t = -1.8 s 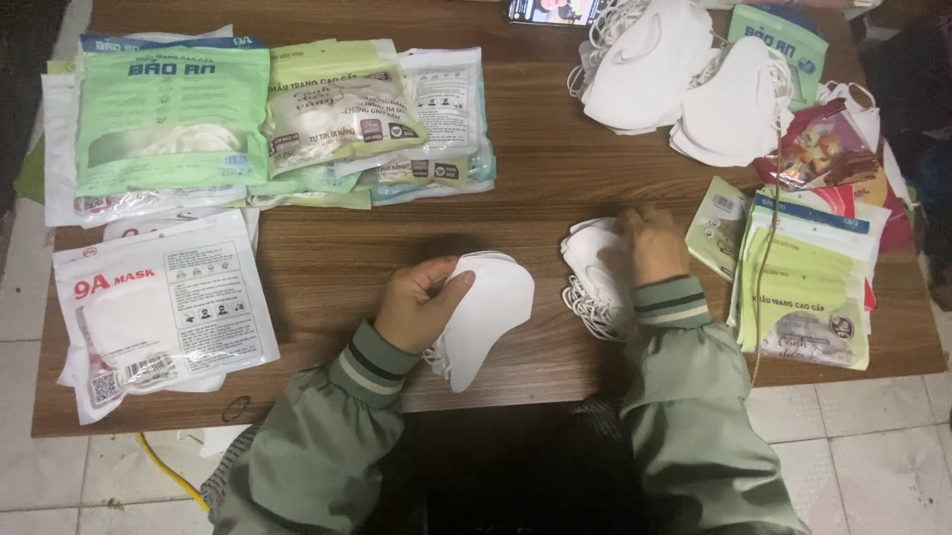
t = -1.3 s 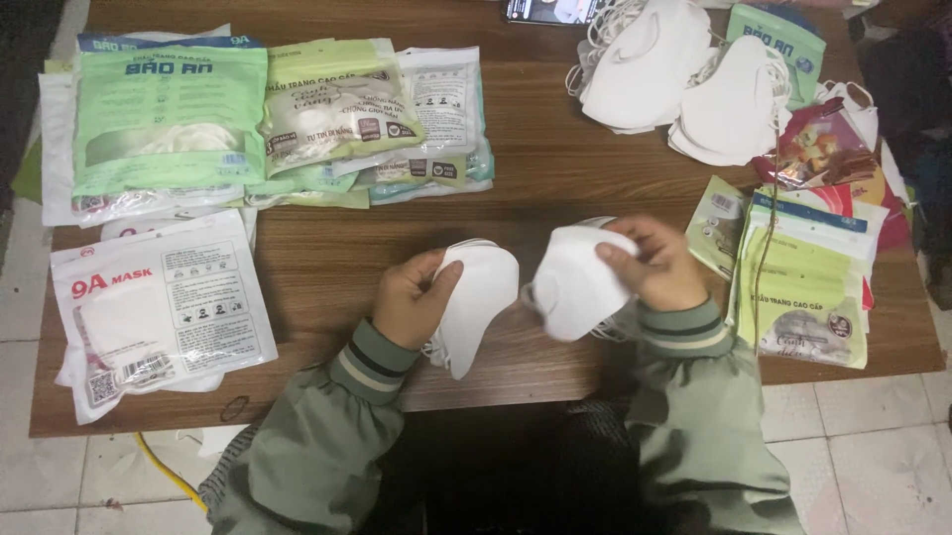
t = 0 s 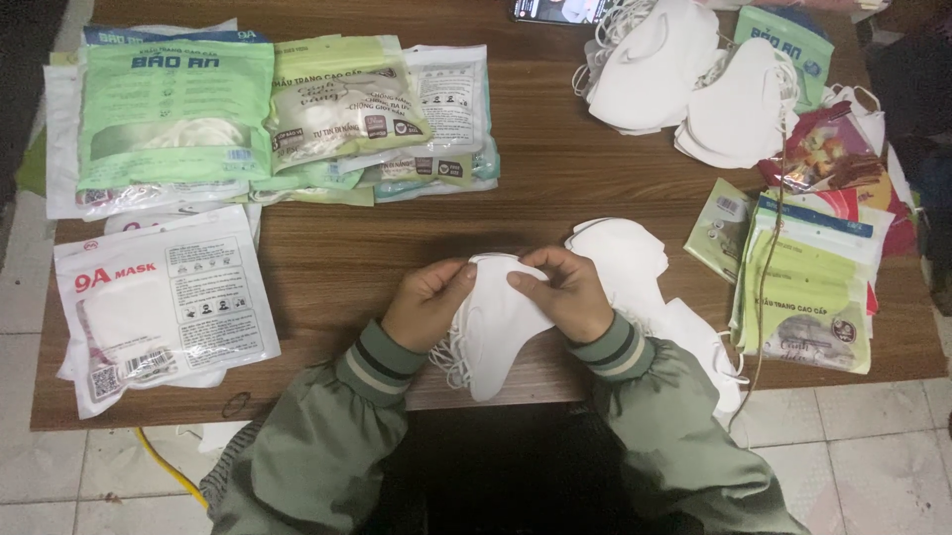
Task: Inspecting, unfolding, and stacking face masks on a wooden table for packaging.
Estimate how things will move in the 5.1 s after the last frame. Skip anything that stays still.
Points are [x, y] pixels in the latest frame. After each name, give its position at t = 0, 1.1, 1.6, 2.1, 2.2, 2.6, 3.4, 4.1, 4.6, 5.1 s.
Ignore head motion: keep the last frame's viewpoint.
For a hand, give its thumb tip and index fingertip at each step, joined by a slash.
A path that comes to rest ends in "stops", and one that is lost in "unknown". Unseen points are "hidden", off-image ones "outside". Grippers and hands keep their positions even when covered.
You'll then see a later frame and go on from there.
stack of white face masks: [483, 321] [487, 310] [484, 301] [477, 297] [478, 298] [480, 299] [477, 300] [477, 290] [487, 312] [486, 306]
white face mask: [503, 320] [490, 309] [486, 301] [481, 297] [482, 298] [483, 298] [480, 299] [479, 289] hidden hidden
white face mask: [623, 265] [623, 265] [623, 265] [623, 265] [623, 265] [623, 265] [621, 242] [607, 272] [521, 302] [503, 297]
left hand: [475, 272]/[487, 270] [472, 274]/[476, 263] [470, 264]/[472, 253] [455, 258]/[454, 248] [458, 258]/[457, 250] [462, 257]/[461, 247] [460, 258]/[458, 245] [453, 262]/[457, 249] [477, 270]/[467, 255] [462, 260]/[457, 255]
right hand: [515, 277]/[524, 270] [517, 369]/[505, 354] [514, 442]/[495, 437] [585, 264]/[623, 197] [582, 266]/[612, 198] [591, 247]/[625, 192] [623, 227]/[630, 208] [581, 242]/[586, 226] [516, 271]/[519, 264] [601, 225]/[628, 190]

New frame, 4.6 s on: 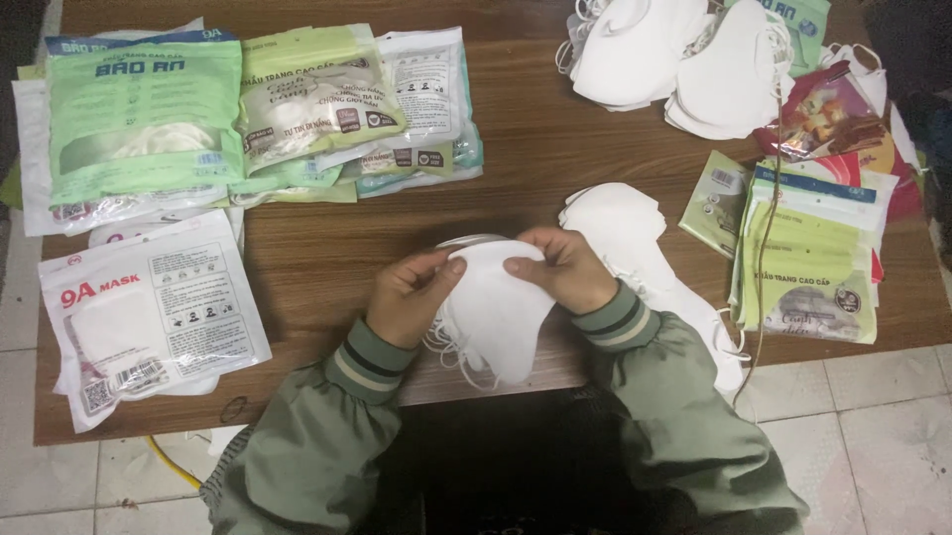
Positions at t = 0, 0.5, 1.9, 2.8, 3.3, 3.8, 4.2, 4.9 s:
white face mask: [498, 306] [482, 300] [476, 302] hidden hidden hidden hidden hidden
white face mask: [619, 229] [619, 229] [599, 241] [481, 313] [467, 299] [471, 302] [471, 303] hidden
white face mask: hidden hidden hidden [601, 232] [601, 232] [601, 232] [591, 241] [482, 312]
left hand: [465, 268]/[455, 253] [450, 258]/[445, 253] stops
right hand: [506, 266]/[509, 258] [593, 212]/[619, 173] [614, 209]/[628, 194] [502, 263]/[511, 256] [534, 228]/[546, 220] [593, 224]/[614, 184] [606, 224]/[625, 200] [523, 261]/[530, 251]

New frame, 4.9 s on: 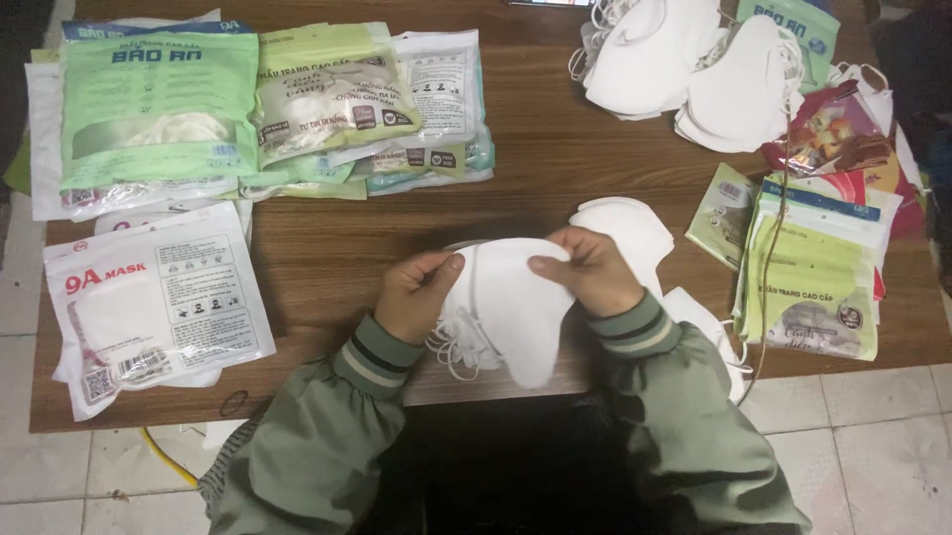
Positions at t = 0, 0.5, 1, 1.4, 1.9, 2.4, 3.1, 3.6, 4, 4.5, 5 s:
stack of white face masks: [470, 308] [485, 312] [488, 301] [491, 305] [490, 304] [486, 297] [489, 308] stops
white face mask: [524, 303] [504, 313] [490, 297] [497, 301] [495, 303] [489, 296] hidden hidden hidden hidden hidden
white face mask: [631, 232] [631, 232] [631, 232] [631, 232] [615, 254] [593, 272] [497, 307] [487, 308] [483, 308] [492, 309] [484, 307]
white face mask: hidden hidden hidden hidden hidden hidden [609, 251] [609, 251] [609, 251] [609, 251] [609, 283]
right hand: [531, 264]/[538, 254] [512, 272]/[522, 265] [597, 225]/[609, 200] [606, 235]/[620, 197] [638, 214]/[639, 204] [627, 220]/[626, 210] [514, 254]/[518, 252] [507, 255]/[514, 252] [584, 222]/[597, 209] [608, 240]/[626, 202] [633, 248]/[640, 233]

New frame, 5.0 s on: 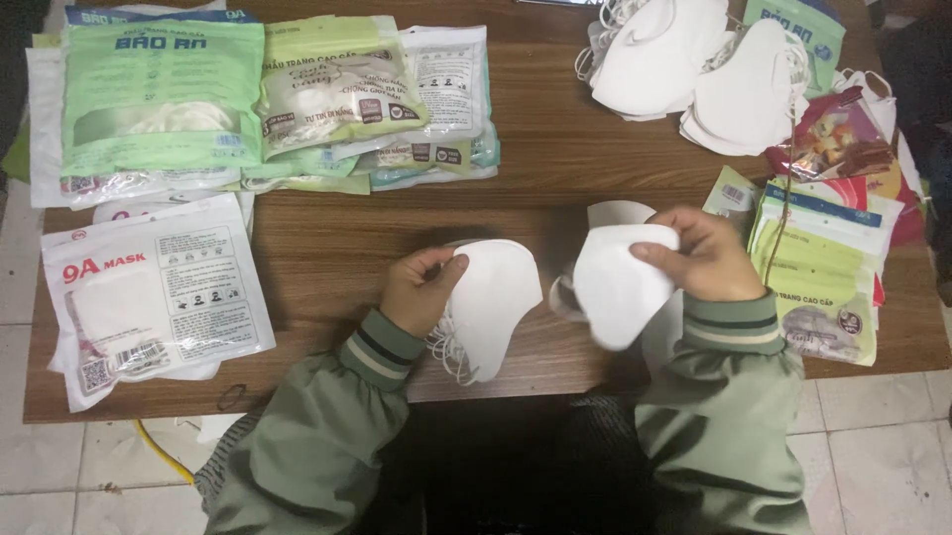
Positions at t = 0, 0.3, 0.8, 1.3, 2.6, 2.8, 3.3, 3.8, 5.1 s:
white face mask: [620, 281] [544, 317] [508, 317] [506, 316] [497, 309] [496, 310] [488, 308] hidden hidden
white face mask: [617, 213] [617, 213] [617, 213] [617, 213] [617, 213] [617, 254] [574, 321] [499, 322] [489, 303]
right hand: [635, 248]/[643, 234] [544, 275]/[550, 263] [514, 277]/[522, 270] [507, 278]/[516, 270] [607, 244]/[640, 192] [623, 231]/[639, 206] [570, 263]/[577, 246] [509, 275]/[518, 270] [605, 234]/[645, 199]

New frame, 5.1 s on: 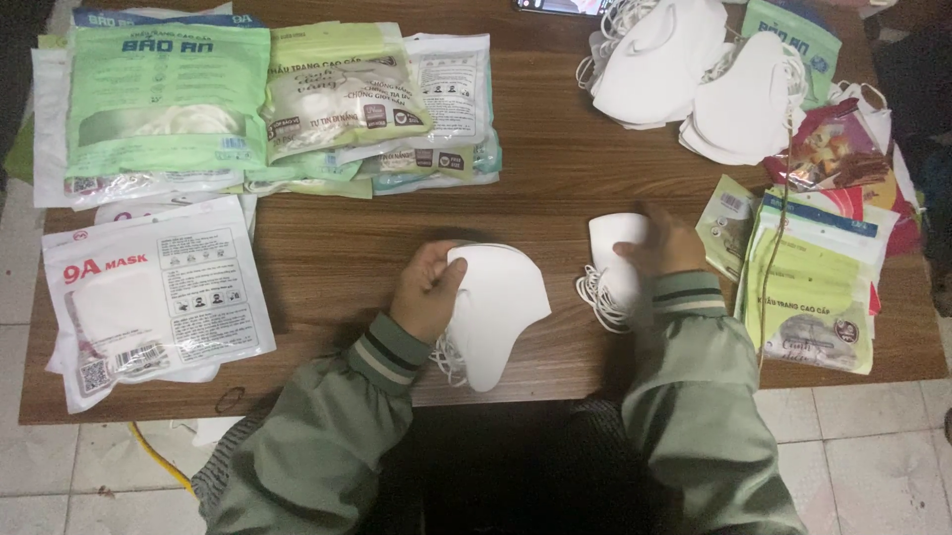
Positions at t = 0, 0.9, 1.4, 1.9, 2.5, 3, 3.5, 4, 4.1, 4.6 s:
white face mask: [616, 253] [590, 286] [502, 319] [497, 319] [496, 319] [496, 309] stops
white face mask: hidden hidden [624, 261] [624, 261] [624, 261] [624, 261] [624, 261] [624, 261] [624, 261] [612, 285]
left hand: [461, 260]/[459, 247] [467, 261]/[468, 257] [471, 263]/[479, 257] [473, 263]/[481, 259] [492, 279]/[494, 268] [468, 267]/[460, 232] [480, 283]/[475, 251] [473, 278]/[477, 259] [473, 278]/[478, 258] [484, 267]/[480, 255]
right hand: [606, 240]/[646, 206] [611, 243]/[622, 228] [519, 268]/[529, 263] [521, 265]/[532, 260] [516, 266]/[526, 262] [617, 237]/[637, 216] [619, 244]/[651, 214] [620, 246]/[645, 216] [626, 244]/[644, 219] [617, 243]/[634, 229]

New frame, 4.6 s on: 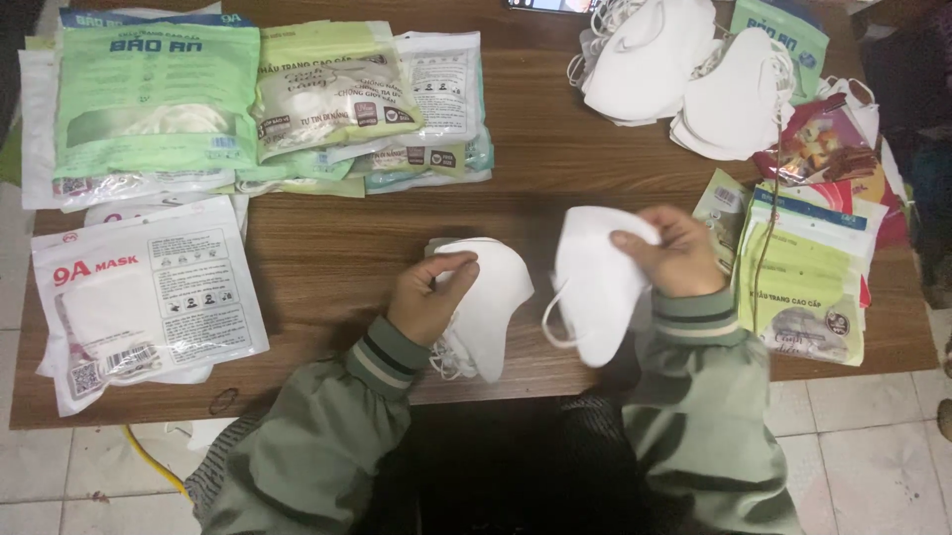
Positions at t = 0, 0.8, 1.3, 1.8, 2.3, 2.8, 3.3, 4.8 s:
stack of white face masks: [480, 303] [489, 309] [488, 312] [483, 305] [482, 302] [487, 323] [482, 326] [462, 292]
white face mask: [601, 279] [499, 306] [509, 312] [500, 306] [490, 298] hidden hidden hidden
white face mask: hidden hidden [669, 344] [699, 301] [568, 265] [496, 311] [523, 330] [457, 279]
left hand: [476, 264]/[472, 253] [465, 262]/[462, 271] [469, 265]/[467, 267] [460, 260]/[459, 263] [455, 258]/[460, 260] [473, 269]/[480, 273] [480, 266]/[482, 275] [417, 226]/[422, 232]
right hand: [607, 239]/[625, 225] [638, 247]/[645, 233] [670, 328]/[695, 300] [735, 276]/[745, 272] [585, 242]/[592, 239] [490, 275]/[495, 245] [533, 269]/[537, 258] [613, 257]/[641, 220]

